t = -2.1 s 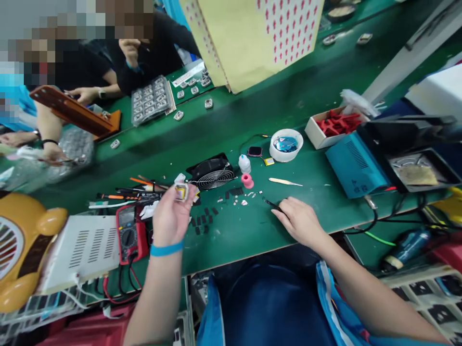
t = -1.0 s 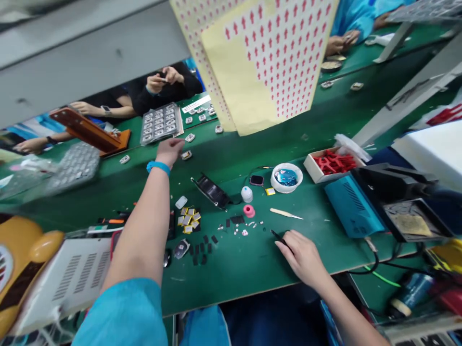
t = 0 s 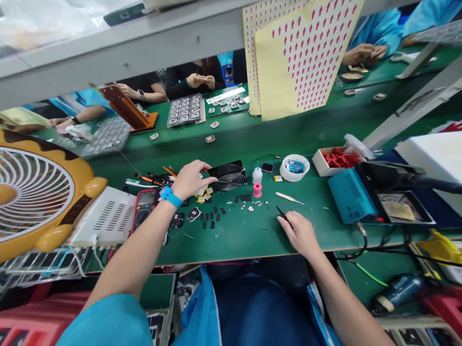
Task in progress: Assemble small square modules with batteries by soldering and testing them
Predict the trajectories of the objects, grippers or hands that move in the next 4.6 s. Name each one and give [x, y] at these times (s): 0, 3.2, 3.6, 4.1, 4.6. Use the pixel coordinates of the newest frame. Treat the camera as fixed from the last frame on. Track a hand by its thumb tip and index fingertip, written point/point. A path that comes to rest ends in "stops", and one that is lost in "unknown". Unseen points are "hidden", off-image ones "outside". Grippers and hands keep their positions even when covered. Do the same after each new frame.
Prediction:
small square module with black face and yellow battery: [193, 214] [193, 214] [196, 216] [240, 239] [252, 254]
black tweezers: [282, 213] [271, 226] [272, 229] [285, 225] [285, 225]
left hand: [217, 178]/[211, 171] [206, 281]/[200, 286] [196, 220]/[195, 211] [239, 240]/[241, 223] [257, 267]/[252, 237]
right hand: [279, 218]/[287, 230] [275, 239]/[277, 243] [272, 228]/[277, 229] [248, 241]/[247, 232] [254, 245]/[252, 245]

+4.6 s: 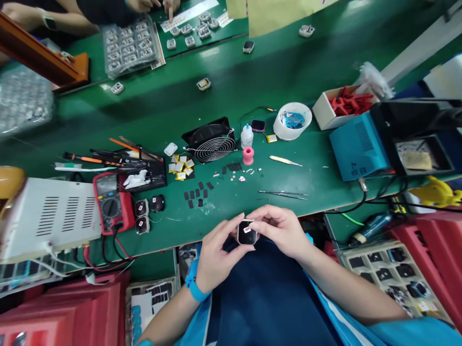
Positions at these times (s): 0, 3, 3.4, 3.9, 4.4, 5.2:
small square module with black face and yellow battery: [247, 232] [233, 202] [239, 207] [238, 209] [240, 214] [242, 211]
black tweezers: [283, 194] [271, 199] [283, 204] [283, 201] [283, 202] [272, 220]
left hand: [254, 246]/[245, 215] [226, 217]/[229, 203] [233, 214]/[232, 201] [235, 213]/[234, 204] [231, 212]/[235, 209] [235, 220]/[232, 217]
right hand: [250, 226]/[247, 224] [261, 210]/[259, 209] [264, 207]/[263, 207] [263, 204]/[260, 204] [263, 203]/[260, 206] [252, 221]/[247, 223]

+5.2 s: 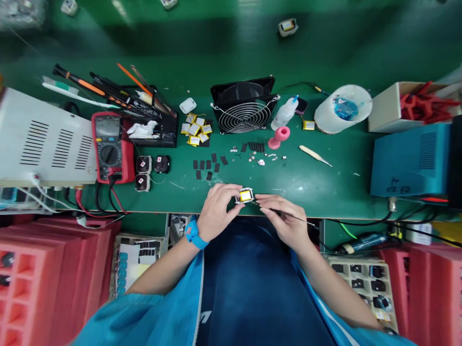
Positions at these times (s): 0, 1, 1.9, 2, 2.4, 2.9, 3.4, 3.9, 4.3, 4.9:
black tweezers: [285, 213] [266, 239] [287, 205] [306, 188] [305, 178] [305, 178] [305, 178] [302, 172] [300, 184] [276, 226]
left hand: [243, 202]/[241, 199] [247, 198]/[245, 201] [243, 193]/[249, 192] [243, 194]/[249, 193] [242, 195]/[246, 190] [244, 197]/[247, 184] [237, 188]/[242, 190] [236, 207]/[242, 201] [237, 208]/[240, 205] [238, 208]/[242, 205]
right hand: [263, 209]/[259, 210] [256, 221]/[247, 218] [273, 201]/[267, 202] [285, 190]/[283, 199] [253, 195]/[250, 192] [231, 192]/[235, 190] [243, 205]/[241, 202] [302, 180]/[311, 181] [282, 190]/[284, 187] [253, 217]/[245, 215]

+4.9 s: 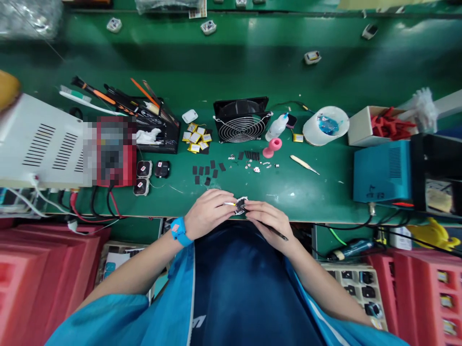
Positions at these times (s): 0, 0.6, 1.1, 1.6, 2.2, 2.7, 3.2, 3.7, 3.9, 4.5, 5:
black tweezers: [271, 228] [276, 211] [270, 225] [280, 206] [278, 195] [239, 163] [242, 167] [283, 178] [276, 175] [277, 183] [272, 181]
left hand: [235, 211]/[239, 209] [235, 212]/[239, 210] [236, 212]/[240, 209] [236, 212]/[241, 209] [237, 213]/[243, 208] [203, 173]/[206, 173] [204, 173]/[214, 171] [228, 207]/[241, 203] [231, 206]/[240, 203] [228, 205]/[229, 205] [234, 200]/[235, 201]
right hand: [249, 220]/[242, 218] [256, 206]/[251, 206] [250, 218]/[244, 215] [259, 202]/[256, 204] [260, 191]/[259, 190] [223, 161]/[220, 160] [226, 166]/[225, 167] [275, 186]/[284, 190] [255, 202]/[262, 195] [270, 195]/[275, 188] [278, 191]/[282, 196]

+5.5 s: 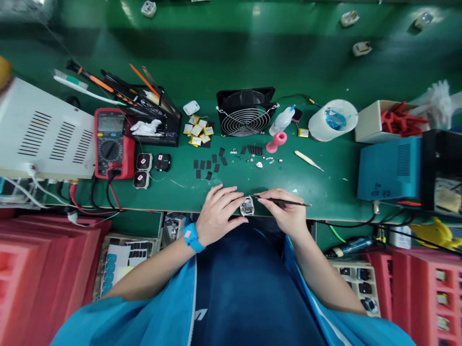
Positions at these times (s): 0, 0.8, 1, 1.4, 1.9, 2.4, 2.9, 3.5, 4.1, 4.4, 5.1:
small square module with black face and yellow battery: [247, 206] [245, 205] [245, 205] [245, 206] [246, 199] [245, 199] [245, 199] [246, 197] [241, 201] [243, 202] [238, 201]
black tweezers: [282, 201] [271, 207] [268, 209] [270, 202] [285, 171] [264, 155] [286, 177] [285, 193] [281, 187] [277, 182] [268, 227]
left hand: [247, 217]/[248, 200] [242, 212]/[247, 202] [242, 211]/[246, 203] [242, 212]/[247, 204] [247, 207]/[245, 194] [234, 170]/[240, 168] [236, 179]/[241, 178] [233, 198]/[235, 200] [230, 204]/[241, 198] [239, 207]/[236, 206] [235, 209]/[241, 209]
right hand: [260, 199]/[259, 199] [255, 205]/[249, 205] [253, 207]/[247, 206] [255, 202]/[249, 204] [270, 166]/[263, 167] [253, 149]/[247, 151] [270, 172]/[264, 176] [245, 207]/[249, 196] [276, 192]/[284, 190] [279, 189]/[281, 194] [247, 216]/[240, 214]

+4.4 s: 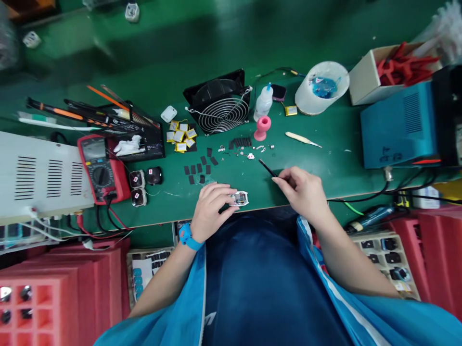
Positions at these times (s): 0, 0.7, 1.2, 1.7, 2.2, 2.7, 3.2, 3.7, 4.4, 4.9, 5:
black tweezers: [271, 171] [267, 222] [266, 224] [266, 216] [268, 211] [272, 209] [278, 223] [274, 202] [270, 198] [273, 192] [272, 191]
right hand: [274, 178]/[279, 182] [246, 214]/[237, 214] [248, 216]/[238, 216] [248, 212]/[242, 212] [248, 209]/[243, 209] [254, 209]/[248, 209] [257, 213]/[248, 212] [255, 206]/[250, 205] [252, 200]/[247, 201] [252, 196]/[249, 195] [251, 195]/[248, 195]

